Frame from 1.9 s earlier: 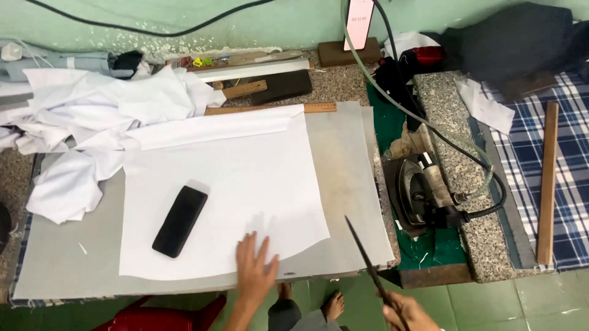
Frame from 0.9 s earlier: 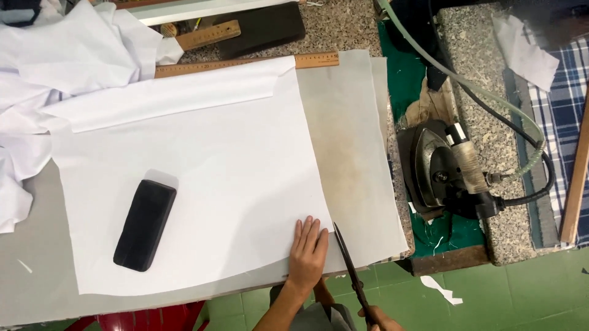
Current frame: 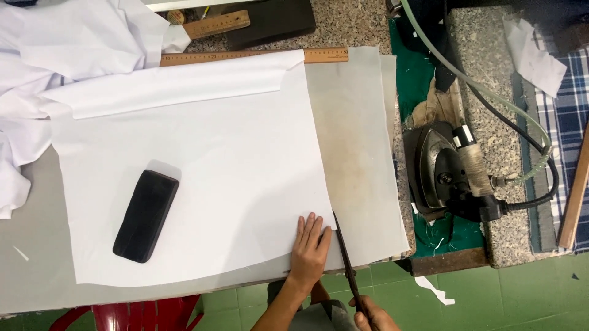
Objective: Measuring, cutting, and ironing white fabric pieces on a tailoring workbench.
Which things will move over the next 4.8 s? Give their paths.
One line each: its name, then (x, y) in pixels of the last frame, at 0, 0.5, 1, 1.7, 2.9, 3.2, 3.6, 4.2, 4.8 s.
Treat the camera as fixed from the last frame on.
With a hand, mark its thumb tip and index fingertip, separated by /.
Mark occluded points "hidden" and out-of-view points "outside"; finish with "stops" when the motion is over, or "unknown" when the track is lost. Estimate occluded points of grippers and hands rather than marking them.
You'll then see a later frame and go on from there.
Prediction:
large black tailor's scissors: (350, 271) (346, 262) (342, 244) (337, 229) (332, 208) (327, 194) (325, 184) (320, 167) (318, 151)
right hand: (354, 304)/(347, 305) (348, 291)/(341, 296) (343, 273)/(349, 265) (337, 259)/(331, 262) (329, 233)/(329, 243) (321, 220)/(325, 233) (322, 208)/(323, 222) (319, 190)/(321, 208) (315, 172)/(320, 193)

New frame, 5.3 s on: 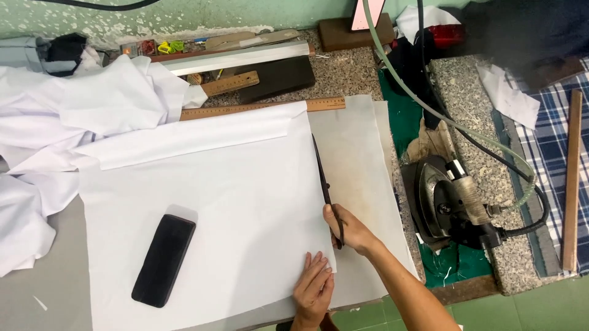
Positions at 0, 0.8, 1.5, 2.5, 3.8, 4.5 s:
large black tailor's scissors: (326, 188) (362, 161) (354, 152) (336, 179) stops
black smartphone: (164, 261) (159, 257) (112, 278) outside stops
white fabric panel with folded edge: (207, 219) (207, 219) (207, 219) (184, 236) (233, 222) (191, 254)
left hand: (331, 274)/(330, 270) (209, 275)/(182, 262) (126, 315)/(122, 285) (197, 296)/(171, 291) (238, 270)/(211, 280) outside
right hand: (323, 204)/(328, 225) (355, 189)/(371, 179) (358, 180)/(367, 162) (194, 135)/(202, 137) (286, 102)/(291, 102) (273, 171)/(268, 144)

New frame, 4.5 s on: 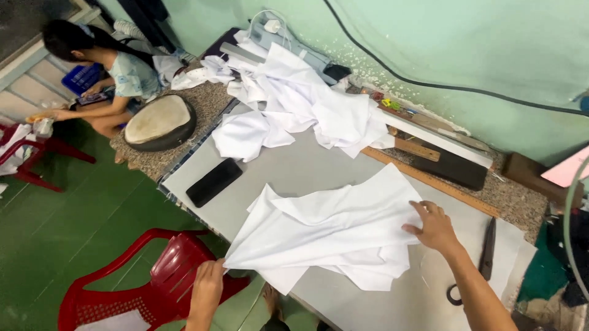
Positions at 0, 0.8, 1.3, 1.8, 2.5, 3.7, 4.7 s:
large black tailor's scissors: (484, 262) hidden hidden hidden (490, 280) (483, 257) (483, 257)
white fabric panel with folded edge: (331, 230) outside outside outside hidden hidden hidden
white fabric panel with curved neckline: (247, 134) (247, 134) (247, 134) (247, 134) (247, 134) (257, 139) (348, 242)
left hand: (221, 271)/(223, 262) outside outside (162, 330)/(144, 317) (353, 280)/(350, 253) (252, 144)/(250, 143) (208, 167)/(185, 152)
right hand: (405, 225)/(414, 205) (207, 300)/(212, 303) (133, 270)/(128, 262) (215, 308)/(211, 297) (482, 287)/(490, 281) (423, 312)/(445, 312) (383, 251)/(396, 239)

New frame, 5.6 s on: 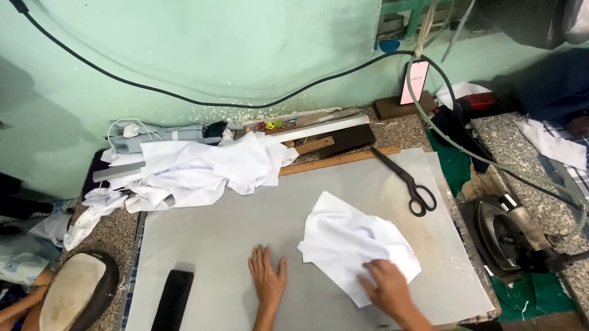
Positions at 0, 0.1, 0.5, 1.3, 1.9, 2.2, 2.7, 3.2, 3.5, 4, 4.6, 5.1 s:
black smartphone: (173, 302) (173, 302) (172, 299) (305, 203) (296, 182) stops
white fabric panel with curved neckline: (357, 246) (357, 244) (376, 238) (385, 242) (346, 207) (307, 213) (314, 221) (308, 260) (305, 259) (309, 258) stops
white fabric piece with small tab: hidden hidden hidden hidden hidden hidden hidden hidden hidden hidden (116, 193) (185, 202)
left hand: (284, 259)/(266, 247) (277, 264)/(258, 252) (191, 302)/(161, 302) (305, 218)/(297, 197) (321, 182)/(323, 177) (231, 207)/(239, 198) (198, 255)/(204, 252) (204, 302)/(212, 285) (262, 290)/(264, 275) (320, 296)/(311, 269) (108, 185)/(109, 171) (291, 308)/(286, 298)
right hand: (360, 280)/(366, 260) (339, 293)/(348, 267) (414, 232)/(412, 233) (427, 226)/(425, 227) (356, 192)/(354, 162) (377, 200)/(368, 187) (394, 258)/(375, 248) (399, 273)/(406, 261) (401, 265)/(408, 260) (336, 285)/(330, 285) (408, 272)/(419, 259) (405, 276)/(408, 270)

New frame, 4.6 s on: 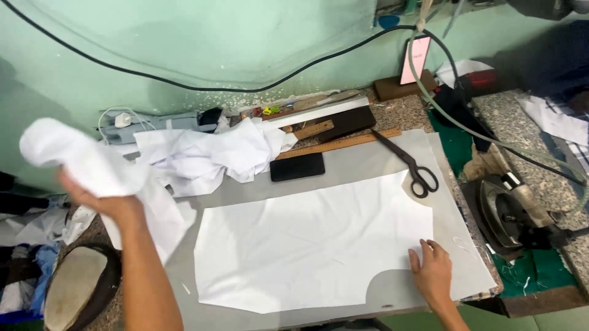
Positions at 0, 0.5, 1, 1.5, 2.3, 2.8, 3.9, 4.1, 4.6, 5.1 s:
white fabric panel with curved neckline: (311, 244) (314, 245) (311, 182) (284, 216) (294, 278) (299, 290) (310, 284) stops
white fabric piece with small tab: (110, 184) (182, 193) stops
steam iron with hose: (511, 213) (511, 213) (511, 213) (511, 213) (511, 213) (511, 213) (507, 210) (507, 211) (490, 246) (347, 273)
left hand: (99, 174)/(99, 160) (294, 292)/(288, 282) (184, 229)/(180, 216) (164, 282)/(164, 275) outside/(202, 308) (228, 328)/(209, 311) (496, 293)/(473, 262) (487, 288)/(460, 257) (356, 276)/(337, 252) (296, 272)/(282, 248)
right hand: (409, 253)/(420, 240) (406, 256)/(409, 251) (392, 126)/(395, 125) (410, 222)/(411, 215) (392, 295)/(399, 271) (404, 315)/(412, 289) (505, 198)/(515, 193) (502, 197)/(509, 198) (468, 246)/(470, 223) (318, 261)/(335, 258)

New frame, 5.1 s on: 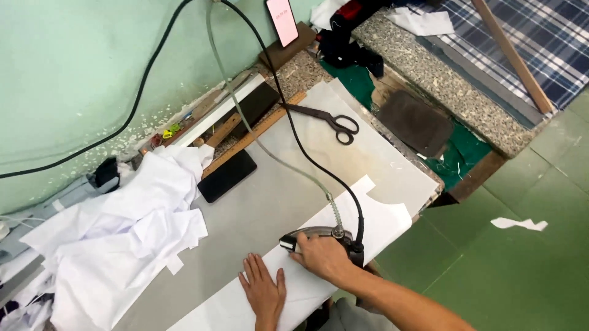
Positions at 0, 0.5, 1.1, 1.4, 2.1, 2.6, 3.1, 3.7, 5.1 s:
steam iron with hose: (322, 246) (374, 198) (412, 174) (423, 168) (281, 280) outside (225, 305) (358, 204) (404, 129)
left hand: (280, 270)/(255, 256) (280, 272)/(256, 257) (288, 263)/(263, 252) (349, 248)/(323, 233) outside outside outside (221, 301)/(195, 299) outside
right hand: (291, 252)/(306, 239) (353, 182)/(372, 185) (397, 169)/(407, 154) (407, 166)/(422, 158) (265, 311)/(267, 287) outside (197, 330)/(208, 311) (335, 194)/(353, 191) unknown

